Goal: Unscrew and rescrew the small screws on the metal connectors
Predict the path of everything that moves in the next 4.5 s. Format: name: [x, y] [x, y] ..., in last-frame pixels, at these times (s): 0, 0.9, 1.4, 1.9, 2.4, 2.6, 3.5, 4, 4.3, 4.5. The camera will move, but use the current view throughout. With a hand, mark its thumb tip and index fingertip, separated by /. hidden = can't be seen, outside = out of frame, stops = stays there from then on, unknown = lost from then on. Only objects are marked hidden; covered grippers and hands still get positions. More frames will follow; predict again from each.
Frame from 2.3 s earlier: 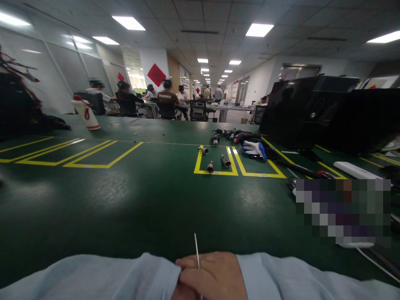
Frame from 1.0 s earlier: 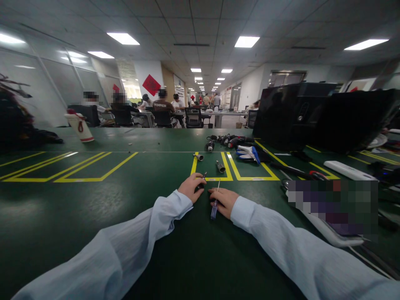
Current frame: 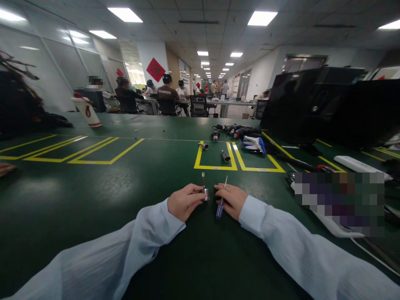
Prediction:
purple-handled screwdriver: [221, 204] [242, 184] [234, 190] [233, 196] [226, 207] [214, 212] [207, 215] [207, 216] [207, 215] [213, 197]
short metal connector: [205, 193] [197, 184] [196, 184] [195, 185] [196, 188] [195, 188] [191, 191] [190, 190] [190, 190] [180, 181]
left hand: [199, 200]/[208, 196] [195, 189]/[196, 182] [196, 187]/[193, 181] [195, 186]/[195, 178] [196, 189]/[196, 180] [196, 189]/[196, 181] [195, 192]/[193, 184] [194, 191]/[193, 184] [193, 190]/[192, 183] [187, 180]/[182, 176]
right hand: [219, 203]/[215, 198] [227, 181]/[224, 197] [221, 187]/[221, 202] [217, 194]/[219, 211] [212, 200]/[204, 206] [203, 203]/[196, 209] [196, 205]/[193, 210] [196, 205]/[193, 210] [197, 204]/[193, 211] [197, 193]/[193, 203]

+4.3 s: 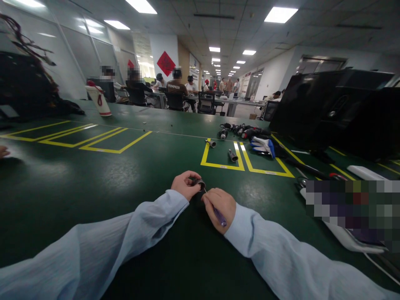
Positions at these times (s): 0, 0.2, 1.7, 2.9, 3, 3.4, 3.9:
purple-handled screwdriver: [216, 212] [224, 195] [215, 188] [208, 196] [208, 196] [208, 197] [212, 195]
short metal connector: [200, 185] [190, 176] [194, 176] stops
left hand: [201, 186]/[200, 179] [195, 175]/[191, 171] [194, 178]/[192, 171] stops
right hand: [206, 200]/[201, 207] [207, 189]/[203, 199] [198, 194]/[197, 204] [199, 190]/[197, 191] stops

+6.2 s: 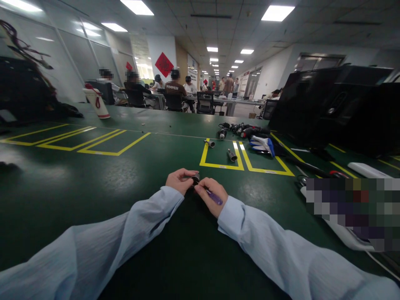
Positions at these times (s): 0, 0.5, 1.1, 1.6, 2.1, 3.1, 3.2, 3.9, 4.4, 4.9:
purple-handled screwdriver: [211, 194] [211, 197] [211, 203] [236, 155] [232, 162] [224, 220] [228, 216] [242, 208] [247, 209] [221, 243]
short metal connector: [195, 180] [195, 180] [147, 153] [138, 151] [140, 152] [144, 153] stops
long metal connector: [232, 156] [232, 156] [232, 156] [232, 153] [229, 158] [212, 208] [212, 205] [208, 200] [208, 195] [207, 195]
left hand: [196, 179]/[195, 177] [196, 178]/[195, 177] [149, 156]/[150, 149] [142, 151]/[141, 146] [157, 155]/[152, 143] [205, 217]/[210, 214] [204, 214]/[207, 215] [206, 200]/[197, 192] [207, 198]/[208, 188] [208, 196]/[207, 187]
right hand: [198, 188]/[199, 194] [197, 189]/[199, 195] [196, 196]/[198, 201] [230, 156]/[232, 151] [227, 156]/[227, 153] [216, 222]/[215, 211] [221, 213]/[218, 205] [228, 203]/[230, 222] [233, 203]/[226, 214] [205, 249]/[195, 262]

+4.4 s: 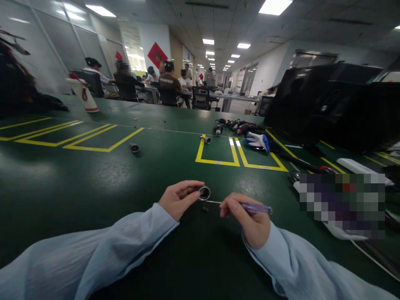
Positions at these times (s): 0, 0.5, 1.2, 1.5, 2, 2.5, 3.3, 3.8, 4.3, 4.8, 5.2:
purple-handled screwdriver: [244, 206] [217, 240] [212, 244] [234, 207] [228, 206] [223, 206] [225, 205] [225, 201] [221, 226] [217, 227] [216, 230]
long metal connector: [204, 193] [202, 192] [193, 180] [193, 184] [196, 186] [197, 186] [197, 187] [197, 187] [197, 188] [199, 193] [198, 193]
left hand: [203, 195]/[204, 185] [203, 193]/[203, 184] [193, 179]/[191, 173] [194, 184]/[193, 177] [196, 186]/[195, 179] [197, 187]/[196, 180] [197, 189]/[197, 179] [197, 189]/[197, 180] [197, 189]/[197, 180] [200, 195]/[198, 187] [199, 195]/[197, 187]
right hand: [229, 200]/[222, 211] [201, 247]/[190, 261] [202, 243]/[195, 238] [220, 208]/[213, 210] [217, 205]/[211, 210] [211, 206]/[206, 211] [212, 203]/[211, 209] [212, 202]/[211, 210] [206, 217]/[200, 214] [206, 215]/[200, 210] [205, 218]/[200, 214]

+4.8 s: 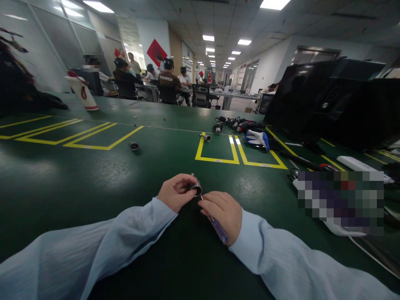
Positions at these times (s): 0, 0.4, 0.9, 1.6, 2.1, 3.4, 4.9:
purple-handled screwdriver: [214, 223] [213, 226] [215, 224] [232, 210] [220, 213] [232, 197] [225, 210]
right hand: [203, 211]/[198, 206] [202, 214]/[198, 210] [202, 213]/[197, 207] [216, 203]/[207, 207] [205, 206]/[197, 206] [217, 194]/[211, 205] [211, 203]/[203, 204]

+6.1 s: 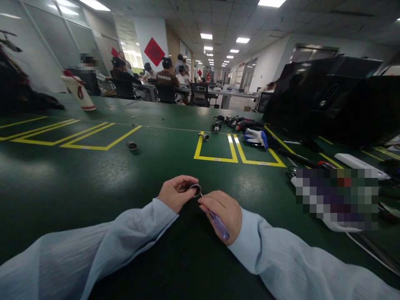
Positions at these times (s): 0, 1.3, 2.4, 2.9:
purple-handled screwdriver: [214, 217] [223, 201] [220, 206] [218, 213]
right hand: [202, 209]/[197, 206] [208, 197]/[199, 199] [206, 200]/[198, 202] [205, 205]/[197, 204]

